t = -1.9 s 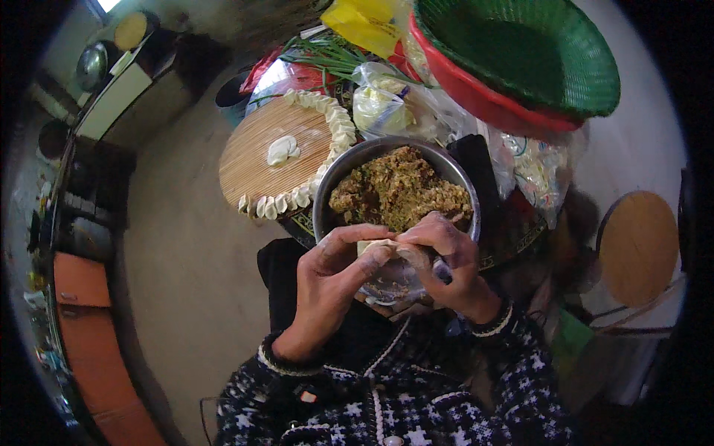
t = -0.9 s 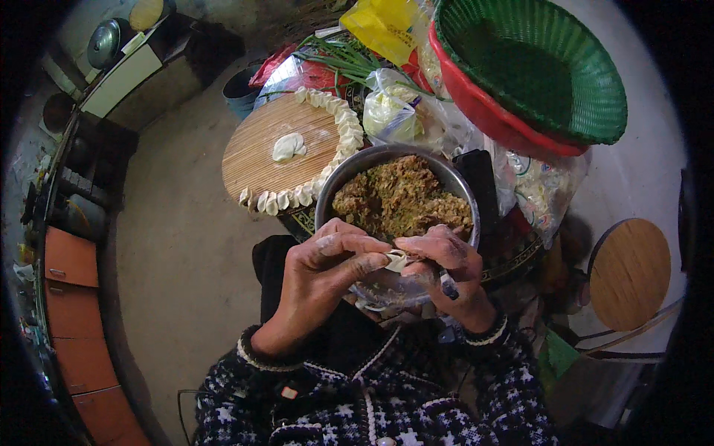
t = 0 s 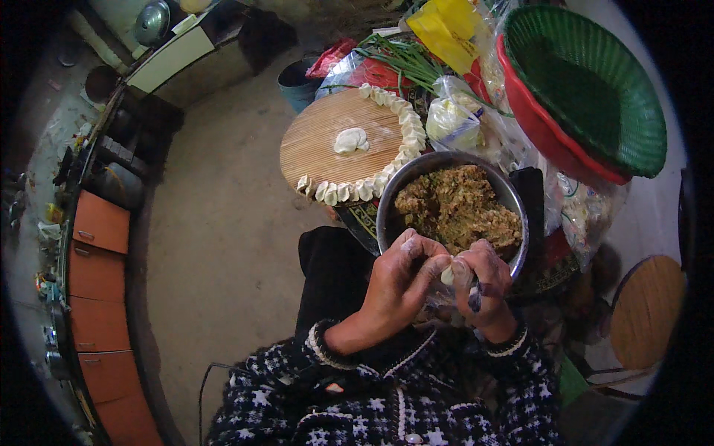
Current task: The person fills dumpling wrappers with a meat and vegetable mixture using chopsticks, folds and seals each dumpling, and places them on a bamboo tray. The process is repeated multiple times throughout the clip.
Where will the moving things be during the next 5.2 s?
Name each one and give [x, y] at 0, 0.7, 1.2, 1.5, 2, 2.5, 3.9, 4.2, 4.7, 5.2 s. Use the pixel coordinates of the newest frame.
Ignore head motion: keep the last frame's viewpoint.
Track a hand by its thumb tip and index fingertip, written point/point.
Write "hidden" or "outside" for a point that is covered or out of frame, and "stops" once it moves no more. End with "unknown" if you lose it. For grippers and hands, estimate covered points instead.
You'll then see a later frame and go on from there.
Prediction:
folded dumpling: [447, 274] [293, 178] [292, 179] [302, 181] [294, 179] stops
round bamboo tray: [348, 145] [348, 145] [348, 145] [348, 145] [348, 145] [348, 145] [344, 149] [328, 146] [334, 146] [335, 147]
pair of black chopsticks: [474, 294] [524, 266] [524, 266] [525, 267] [529, 267] [534, 275] [535, 261] [531, 265] [532, 271] [539, 270]
left hand: [443, 260]/[440, 258] [287, 176]/[284, 175] [286, 182]/[280, 177] [294, 183]/[290, 176] [269, 172]/[256, 151] [454, 362]/[485, 322] [280, 153]/[288, 155] [266, 167]/[277, 166] [289, 180]/[297, 177] [268, 167]/[280, 164]
right hand: [442, 272]/[457, 259] [527, 239]/[505, 249] [528, 236]/[505, 247] [530, 237]/[507, 248] [538, 239]/[512, 248] [529, 252]/[504, 257] [550, 236]/[522, 245] [551, 236]/[522, 246] [556, 246]/[521, 253] [558, 253]/[518, 254]

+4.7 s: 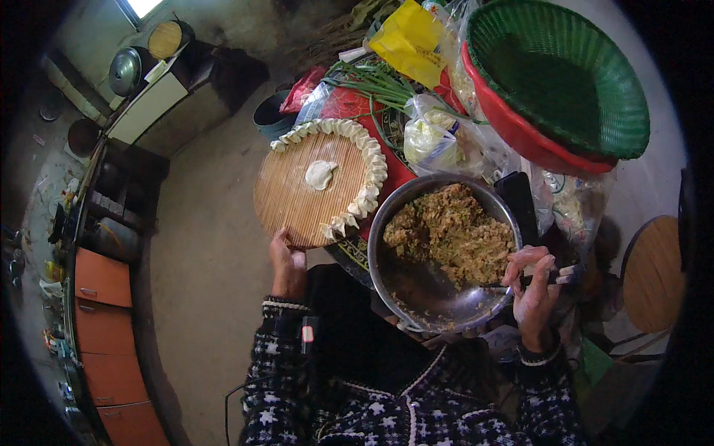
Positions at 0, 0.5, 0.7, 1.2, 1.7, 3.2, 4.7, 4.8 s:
pair of black chopsticks: [529, 281] [535, 280] [525, 283] [518, 286] [503, 298] [499, 300] [507, 269] [507, 269]
round dumpling wrapper: hidden hidden hidden hidden hidden [322, 174] [365, 258] [362, 259]
left hand: [278, 223]/[286, 219] [256, 212]/[267, 207] [267, 224]/[272, 216] [275, 227]/[278, 221] [269, 218]/[278, 213] [325, 183]/[320, 175] [356, 252]/[365, 240] [352, 251]/[360, 239]
right hand: [549, 252]/[516, 264] [552, 261]/[512, 267] [545, 269]/[504, 269] [553, 272]/[504, 271] [489, 297]/[484, 295] [479, 307]/[477, 299] [511, 255]/[500, 261] [510, 255]/[499, 261]

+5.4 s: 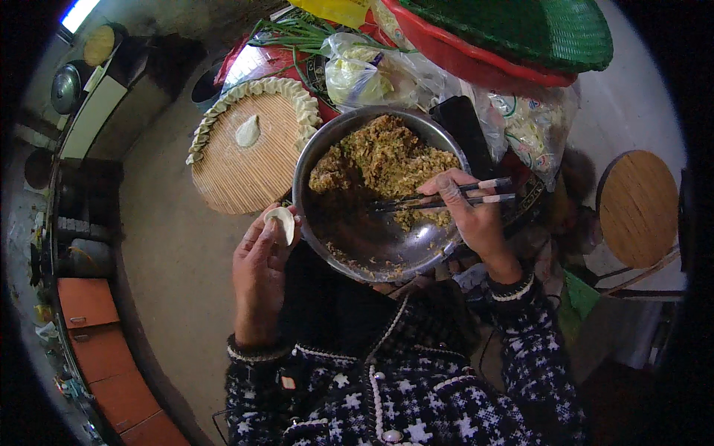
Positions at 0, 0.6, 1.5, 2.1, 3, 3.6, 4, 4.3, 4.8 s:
pair of black chopsticks: [443, 198] [435, 198] [435, 193] [411, 260] [442, 201] [439, 203] [434, 200] [463, 191] [473, 195]
round dumpling wrapper: [280, 225] [276, 225] [302, 222] [334, 209] [334, 207] [337, 208] [348, 210] [334, 210] [338, 220]
left hand: [267, 224]/[276, 207] [268, 226]/[280, 210] [298, 227]/[301, 202] [329, 224]/[331, 192] [334, 225]/[334, 185] [333, 230]/[338, 188] [341, 233]/[345, 190] [347, 234]/[337, 189] [353, 238]/[339, 195]
right hand: [438, 183]/[428, 192] [411, 187]/[404, 198] [469, 161]/[448, 179] [417, 299]/[416, 276] [499, 178]/[472, 195] [499, 171]/[472, 192] [490, 165]/[464, 186] [532, 160]/[502, 179] [549, 146]/[519, 160]

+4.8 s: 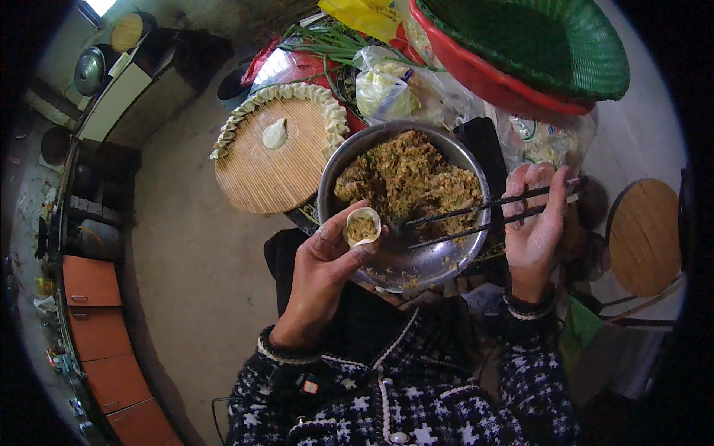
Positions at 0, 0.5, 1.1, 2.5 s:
pair of black chopsticks: [491, 214] [478, 218] [472, 217] [483, 210]
round dumpling wrapper: [361, 227] [375, 235] stops
left hand: [374, 246]/[363, 204] [387, 259]/[379, 212] [388, 261]/[383, 213] [382, 247]/[380, 218]
right hand: [564, 171]/[535, 183] [537, 174]/[515, 190] [531, 170]/[510, 186] [554, 168]/[531, 183]

